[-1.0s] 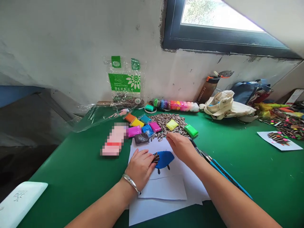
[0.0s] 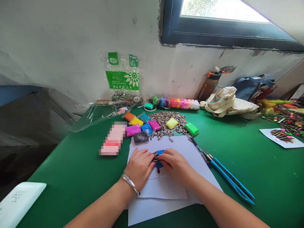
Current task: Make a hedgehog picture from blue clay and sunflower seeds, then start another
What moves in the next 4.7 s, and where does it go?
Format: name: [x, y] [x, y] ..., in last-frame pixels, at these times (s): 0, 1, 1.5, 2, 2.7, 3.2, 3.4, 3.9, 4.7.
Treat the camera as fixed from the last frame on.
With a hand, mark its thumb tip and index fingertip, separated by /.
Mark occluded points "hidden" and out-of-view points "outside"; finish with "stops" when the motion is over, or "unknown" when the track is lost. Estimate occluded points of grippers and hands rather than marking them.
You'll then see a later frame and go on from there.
right hand: [162, 160]/[158, 161] [163, 160]/[163, 164] [165, 153]/[164, 157] [173, 140]/[171, 141] [163, 164]/[159, 167] [161, 164]/[158, 167] [160, 164]/[158, 167] [161, 163]/[161, 166] [162, 163]/[162, 168]

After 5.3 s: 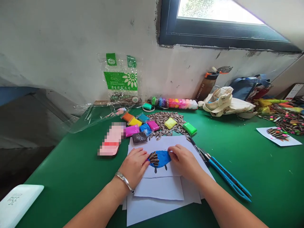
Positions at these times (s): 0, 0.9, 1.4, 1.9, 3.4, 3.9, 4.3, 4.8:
striped sunflower seed: hidden hidden hidden [161, 144] [158, 152] [158, 151] hidden hidden
left hand: [148, 159]/[151, 156] [155, 176]/[156, 154] [153, 170]/[153, 154] [153, 170]/[153, 154] [156, 171]/[156, 154] stops
right hand: [171, 152]/[168, 153] [170, 143]/[165, 142] [158, 142]/[158, 142] [164, 142]/[161, 143] [163, 147]/[162, 150] [163, 148]/[161, 151] [163, 136]/[161, 138] [159, 137]/[158, 136]

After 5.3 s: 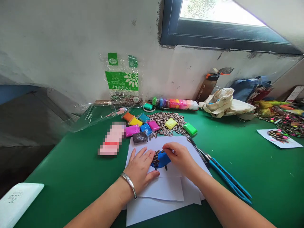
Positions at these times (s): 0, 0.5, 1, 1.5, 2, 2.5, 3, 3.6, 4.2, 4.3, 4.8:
striped sunflower seed: hidden hidden hidden hidden hidden hidden hidden [165, 131] [159, 153] stops
right hand: [167, 150]/[163, 150] [163, 151]/[160, 152] [162, 152]/[160, 155] [164, 152]/[164, 156] [163, 153]/[163, 157] [168, 146]/[166, 148] [165, 133]/[164, 135] [169, 133]/[165, 134] [162, 155]/[159, 156] [163, 155]/[160, 156] [160, 155]/[160, 160]

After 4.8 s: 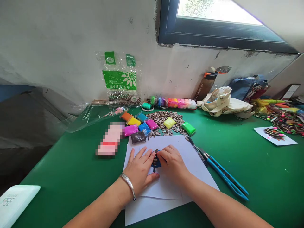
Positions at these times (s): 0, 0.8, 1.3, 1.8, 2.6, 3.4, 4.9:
left hand: [156, 173]/[156, 154] [156, 173]/[156, 154] [156, 173]/[156, 154] [156, 174]/[156, 154] [156, 173]/[156, 152] [152, 165]/[150, 149] [147, 163]/[147, 154]
right hand: [159, 154]/[158, 159] [161, 155]/[162, 161] [162, 154]/[160, 156] [163, 152]/[156, 152] [161, 134]/[160, 137] [161, 135]/[161, 136] [164, 152]/[161, 154]

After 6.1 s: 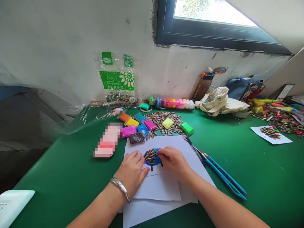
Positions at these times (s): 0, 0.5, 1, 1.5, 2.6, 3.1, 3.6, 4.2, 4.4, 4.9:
striped sunflower seed: hidden hidden hidden hidden hidden [162, 147] [154, 158] stops
right hand: [161, 155]/[156, 155] [158, 156]/[155, 156] [156, 155]/[156, 159] [158, 156]/[158, 160] [171, 134]/[168, 135] [166, 147]/[163, 149] [159, 158]/[157, 162] [158, 161]/[156, 166] [159, 158]/[158, 161] [158, 158]/[159, 163]

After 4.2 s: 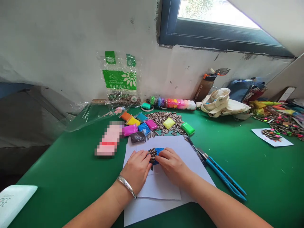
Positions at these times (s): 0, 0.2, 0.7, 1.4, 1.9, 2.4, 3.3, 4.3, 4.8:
left hand: [149, 163]/[153, 157] [149, 163]/[153, 157] [149, 163]/[152, 156] [149, 164]/[152, 155] [148, 164]/[151, 155] [153, 165]/[158, 161] [150, 163]/[153, 152] stops
right hand: [159, 160]/[158, 164] [161, 157]/[159, 160] [159, 157]/[160, 162] [177, 135]/[175, 138] [172, 132]/[171, 133] [157, 164]/[156, 170] [162, 159]/[158, 160] [160, 160]/[156, 164] [157, 161]/[155, 166]

